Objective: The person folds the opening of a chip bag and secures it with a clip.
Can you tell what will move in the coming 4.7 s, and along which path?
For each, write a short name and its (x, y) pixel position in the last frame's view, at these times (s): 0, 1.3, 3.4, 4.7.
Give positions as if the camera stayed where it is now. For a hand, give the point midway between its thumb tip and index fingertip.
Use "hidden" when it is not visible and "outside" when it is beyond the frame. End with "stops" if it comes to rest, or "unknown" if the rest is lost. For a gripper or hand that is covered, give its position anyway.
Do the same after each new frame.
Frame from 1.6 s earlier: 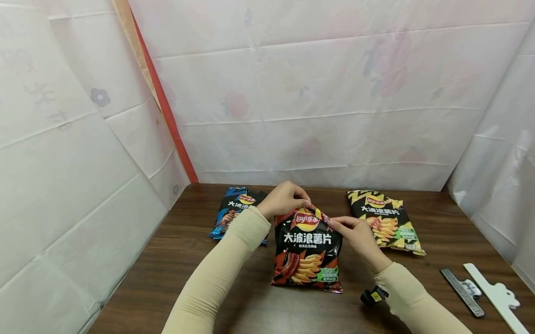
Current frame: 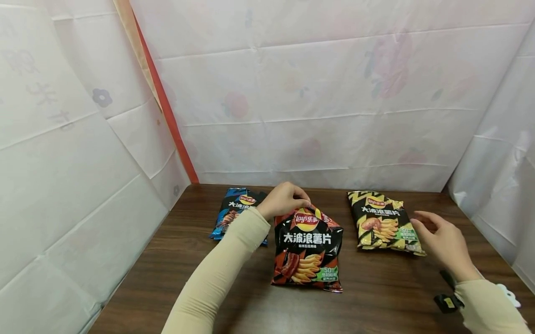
black bag clip: (451, 280) (451, 280) (461, 288) hidden
right hand: (408, 217) (465, 264) (459, 275) unknown

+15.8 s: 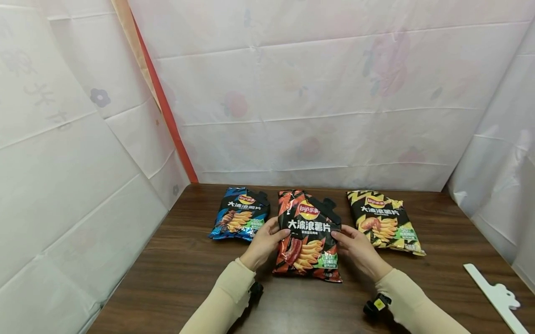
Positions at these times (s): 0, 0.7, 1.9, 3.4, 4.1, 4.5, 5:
red and black chip bag: (308, 234) (309, 226) (308, 215) stops
black bag clip: (324, 208) (325, 201) (322, 192) (319, 198) stops
left hand: (282, 224) (282, 215) (281, 210) (280, 209) (280, 207) (289, 202) (310, 205)
right hand: (325, 230) (327, 220) (326, 208) (325, 213) (332, 207) (344, 201) (375, 198)

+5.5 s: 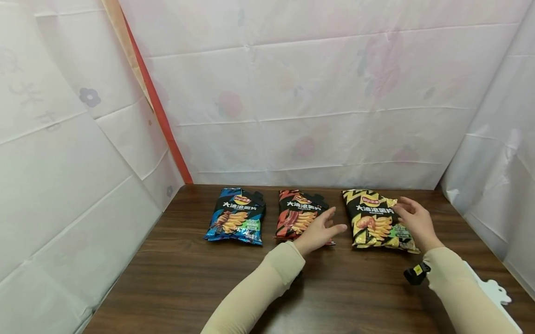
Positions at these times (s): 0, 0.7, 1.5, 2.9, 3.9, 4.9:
yellow and black chip bag: (378, 220) (378, 220) (379, 219) (379, 222) (372, 228) (360, 232)
left hand: (335, 216) (351, 226) (358, 231) (355, 240) (344, 240) (331, 240)
right hand: (393, 200) (400, 210) (399, 214) (403, 216) (391, 218) (378, 225)

